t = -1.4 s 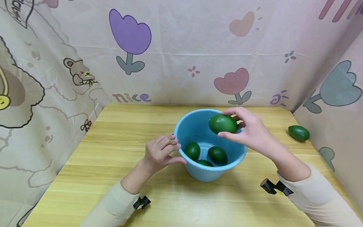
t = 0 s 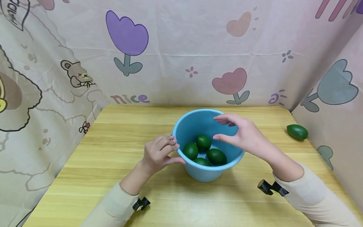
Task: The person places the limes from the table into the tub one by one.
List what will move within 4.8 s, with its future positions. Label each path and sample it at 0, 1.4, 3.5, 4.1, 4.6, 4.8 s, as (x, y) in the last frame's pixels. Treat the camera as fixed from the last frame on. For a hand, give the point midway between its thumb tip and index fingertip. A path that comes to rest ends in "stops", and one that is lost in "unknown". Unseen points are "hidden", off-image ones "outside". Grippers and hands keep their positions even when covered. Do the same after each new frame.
right hand: (212, 130) (235, 113) (269, 107) (275, 107) (282, 106) (283, 107)

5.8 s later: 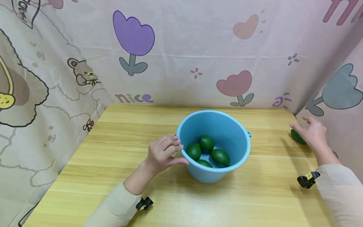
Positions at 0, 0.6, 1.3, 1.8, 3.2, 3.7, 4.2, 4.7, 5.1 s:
dark green lime: (299, 136) (300, 135) (301, 134) (300, 134) (296, 136) (293, 138) (289, 140) (283, 141) (277, 143)
right hand: (299, 119) (302, 126) (302, 132) (302, 133) (296, 135) (293, 136) (288, 139) (281, 140) (274, 143)

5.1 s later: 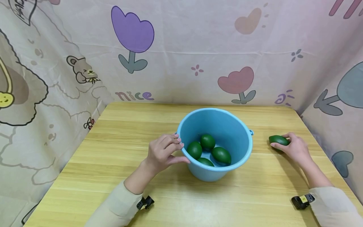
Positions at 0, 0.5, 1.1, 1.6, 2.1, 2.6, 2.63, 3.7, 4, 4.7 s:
dark green lime: (279, 141) (270, 144) (267, 142) (268, 140) (271, 133) (272, 126) (271, 125) (247, 121) (240, 122) (225, 124)
right hand: (276, 141) (267, 143) (263, 141) (265, 139) (268, 132) (269, 125) (269, 124) (243, 121) (235, 122) (219, 124)

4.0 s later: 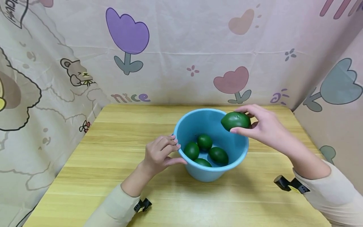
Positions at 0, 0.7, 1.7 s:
dark green lime: (236, 122) (221, 124) (205, 153)
right hand: (231, 122) (215, 125) (219, 123)

